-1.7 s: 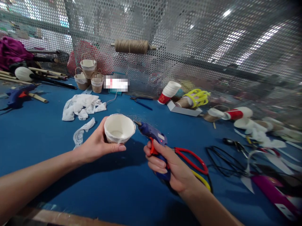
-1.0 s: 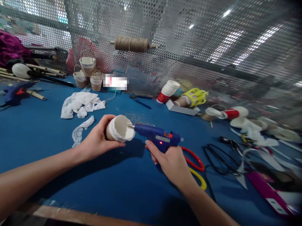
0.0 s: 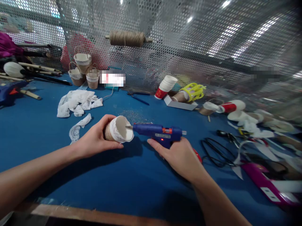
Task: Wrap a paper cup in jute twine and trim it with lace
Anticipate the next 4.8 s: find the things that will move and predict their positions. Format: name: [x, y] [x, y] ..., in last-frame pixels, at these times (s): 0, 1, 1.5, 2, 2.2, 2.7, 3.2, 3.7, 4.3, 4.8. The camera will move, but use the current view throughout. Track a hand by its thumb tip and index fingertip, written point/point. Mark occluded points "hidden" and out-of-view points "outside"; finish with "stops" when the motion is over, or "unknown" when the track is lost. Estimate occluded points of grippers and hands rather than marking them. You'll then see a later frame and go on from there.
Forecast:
twine-wrapped paper cup with lace trim: [119, 130] [118, 122] [119, 124] [118, 125] [118, 126] [121, 131] [120, 130] [117, 126] [117, 126] [118, 129]
blue hot glue gun: [160, 134] [157, 130] [152, 131] [158, 132] [159, 132] [163, 131] [164, 131] [151, 130] [158, 133] [158, 133]
left hand: [124, 144]/[120, 122] [122, 134]/[119, 116] [123, 137]/[118, 117] [122, 136]/[116, 119] [122, 139]/[117, 120] [122, 146]/[123, 127] [122, 144]/[120, 123] [124, 142]/[118, 119] [123, 140]/[116, 120] [122, 144]/[118, 123]
right hand: [148, 139]/[161, 151] [151, 131]/[148, 138] [147, 133]/[144, 138] [147, 135]/[144, 142] [149, 137]/[147, 144] [151, 137]/[150, 144] [153, 138]/[152, 146] [147, 133]/[145, 140] [146, 135]/[143, 143] [147, 138]/[147, 145]

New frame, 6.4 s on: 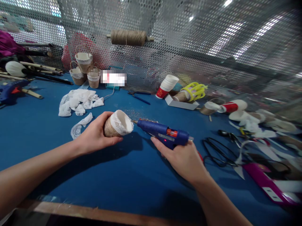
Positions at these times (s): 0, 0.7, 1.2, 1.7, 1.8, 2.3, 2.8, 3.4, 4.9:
blue hot glue gun: [164, 134] [165, 135] [165, 135] [164, 127] [163, 128] [161, 132] [166, 127] [162, 133] [155, 131]
left hand: [122, 137]/[118, 118] [120, 133]/[115, 114] [118, 132]/[113, 112] [124, 142]/[122, 119] [124, 143]/[122, 120] [123, 140]/[121, 121] [122, 141]/[122, 121] [123, 140]/[120, 120] [125, 139]/[121, 119]
right hand: [159, 141]/[150, 137] [157, 141]/[149, 138] [154, 141]/[153, 142] [152, 131]/[150, 141] [151, 132]/[149, 142] [150, 137]/[151, 145] [154, 132]/[151, 141] [150, 136]/[150, 145] [148, 133]/[146, 144]

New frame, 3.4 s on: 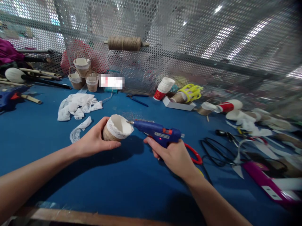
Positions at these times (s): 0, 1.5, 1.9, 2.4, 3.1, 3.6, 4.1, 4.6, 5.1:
twine-wrapped paper cup with lace trim: [118, 128] [115, 127] [116, 127] [118, 130] [118, 130] [118, 130] [117, 131] [117, 133] [117, 140]
blue hot glue gun: [159, 134] [152, 132] [156, 134] [162, 133] [167, 134] [169, 135] [166, 136] [164, 137] [171, 135]
left hand: [121, 143]/[118, 122] [123, 142]/[119, 122] [122, 140]/[113, 121] [122, 144]/[116, 123] [120, 146]/[119, 125] [119, 147]/[119, 125] [118, 148]/[120, 126] [117, 150]/[120, 129] [112, 154]/[124, 140]
right hand: [148, 138]/[149, 147] [146, 135]/[144, 146] [144, 137]/[143, 147] [150, 137]/[150, 145] [153, 139]/[160, 148] [154, 140]/[157, 148] [154, 142]/[159, 150] [153, 146]/[160, 152] [156, 144]/[159, 149]

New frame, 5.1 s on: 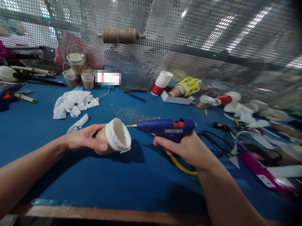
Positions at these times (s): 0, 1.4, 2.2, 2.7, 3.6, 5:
twine-wrapped paper cup with lace trim: [114, 136] [112, 128] [114, 123] stops
blue hot glue gun: [168, 129] [162, 133] [168, 124] [152, 126] [157, 130] [170, 123]
left hand: [108, 149]/[121, 136] [111, 142]/[115, 124] [115, 139]/[113, 114] [119, 141]/[109, 113] [117, 138]/[109, 116] [115, 137]/[117, 118]
right hand: [153, 138]/[156, 143] [150, 143]/[156, 151] [155, 131]/[153, 140] [145, 131]/[144, 143] [146, 134]/[148, 144] [154, 130]/[154, 140]

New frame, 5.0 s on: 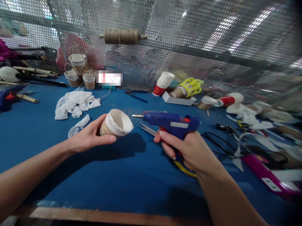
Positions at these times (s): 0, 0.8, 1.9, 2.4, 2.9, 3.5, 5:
twine-wrapped paper cup with lace trim: [116, 124] [115, 125] [116, 124] [118, 128] [117, 132] [117, 133] [114, 125]
blue hot glue gun: [173, 124] [152, 129] [161, 127] [167, 128] [163, 131] [166, 130] [157, 128]
left hand: [117, 139]/[119, 119] [121, 141]/[116, 117] [119, 138]/[115, 119] [118, 144]/[119, 125] [115, 147]/[120, 128] [114, 148]/[119, 129] [121, 141]/[116, 118]
right hand: [157, 132]/[157, 142] [145, 134]/[144, 145] [148, 133]/[149, 143] [152, 135]/[153, 145] [151, 139]/[155, 146] [153, 139]/[158, 147] [144, 133]/[144, 144]

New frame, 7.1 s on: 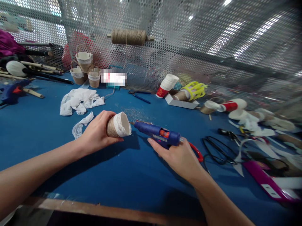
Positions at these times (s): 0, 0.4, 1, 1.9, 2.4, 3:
twine-wrapped paper cup with lace trim: [119, 125] [119, 125] [117, 123] [116, 120] [115, 119] [119, 124]
blue hot glue gun: [158, 134] [158, 134] [158, 134] [158, 137] [159, 139] [166, 127]
left hand: [121, 137]/[116, 118] [121, 137]/[117, 118] [120, 135]/[115, 116] [118, 131]/[113, 114] [117, 129]/[112, 111] [124, 141]/[122, 117]
right hand: [150, 138]/[154, 145] [150, 138]/[158, 147] [149, 139]/[159, 147] [149, 142]/[154, 147] [149, 145]/[152, 149] [155, 132]/[151, 141]

